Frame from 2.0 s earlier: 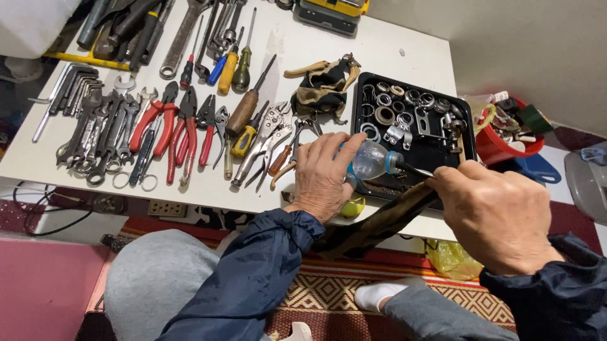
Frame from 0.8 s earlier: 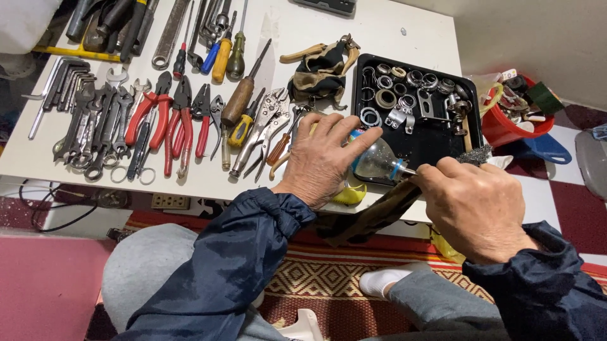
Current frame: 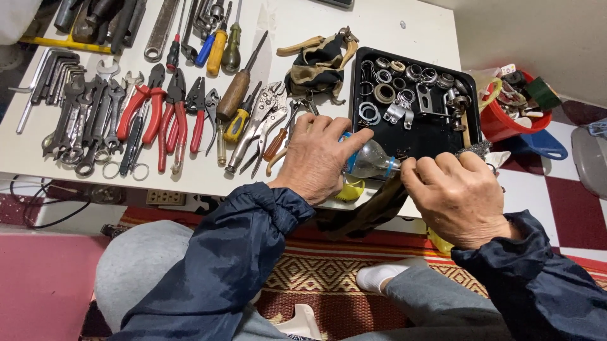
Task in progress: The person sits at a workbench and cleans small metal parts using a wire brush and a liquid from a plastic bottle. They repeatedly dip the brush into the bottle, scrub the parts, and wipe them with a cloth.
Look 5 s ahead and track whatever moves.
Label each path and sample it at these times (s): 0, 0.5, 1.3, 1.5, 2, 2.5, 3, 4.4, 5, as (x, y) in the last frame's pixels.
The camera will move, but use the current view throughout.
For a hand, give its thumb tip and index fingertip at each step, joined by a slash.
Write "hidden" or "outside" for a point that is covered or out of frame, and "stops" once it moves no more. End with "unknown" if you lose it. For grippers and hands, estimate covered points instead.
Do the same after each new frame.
clear plastic bottle with blue label: (362, 159) (362, 163) (351, 146) (350, 147) (362, 160) (363, 160) (361, 165) (354, 138) (435, 117)
brown and black cloth with thin metal brush: (377, 207) (376, 209) (387, 210) (388, 208) (378, 209) (377, 208) (374, 211) (410, 213) (469, 214)
left hand: (330, 158)/(365, 133) (332, 161)/(365, 140) (330, 168)/(360, 120) (329, 168)/(359, 122) (333, 159)/(369, 135) (331, 161)/(366, 136) (328, 165)/(364, 143) (354, 173)/(364, 113) (444, 154)/(435, 85)
right hand: (416, 167)/(414, 158) (414, 172)/(408, 161) (429, 182)/(423, 183) (432, 181)/(425, 185) (413, 172)/(415, 179) (414, 171)/(414, 176) (410, 176)/(408, 170) (470, 182)/(463, 183) (538, 195)/(525, 196)

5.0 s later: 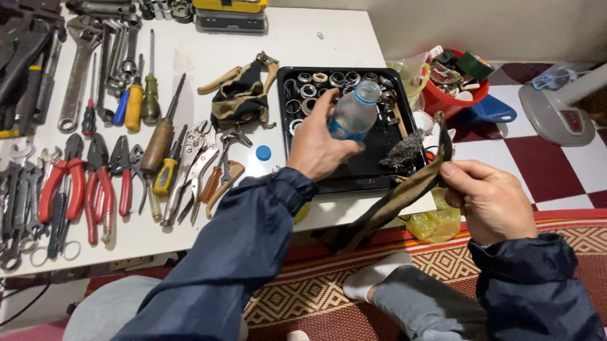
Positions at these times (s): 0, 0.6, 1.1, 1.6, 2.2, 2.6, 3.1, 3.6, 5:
clear plastic bottle with blue label: (353, 116) (389, 122) stops
brown and black cloth with thin metal brush: (398, 201) (431, 199) (416, 202) (416, 202) (398, 199) (406, 200) (401, 200) (394, 206) (378, 217)
small metal part: (237, 138) (237, 138) (237, 138) (237, 138) (237, 138) (237, 138) (237, 138) hidden (350, 173)
left hand: (360, 151)/(335, 89) (388, 149)/(379, 97) (377, 147)/(364, 95) (254, 131)/(250, 115) (215, 165)/(216, 154) (207, 166)/(209, 159) (227, 159)/(226, 143) (245, 137)/(247, 135) (339, 164)/(346, 169)
right hand: (449, 169)/(441, 171) (474, 185)/(464, 183) (466, 184)/(458, 183) (450, 175)/(447, 181) (436, 180)/(430, 183) (441, 179)/(434, 183) (439, 180)/(431, 185) (436, 188)/(432, 185) (404, 204)/(389, 181)

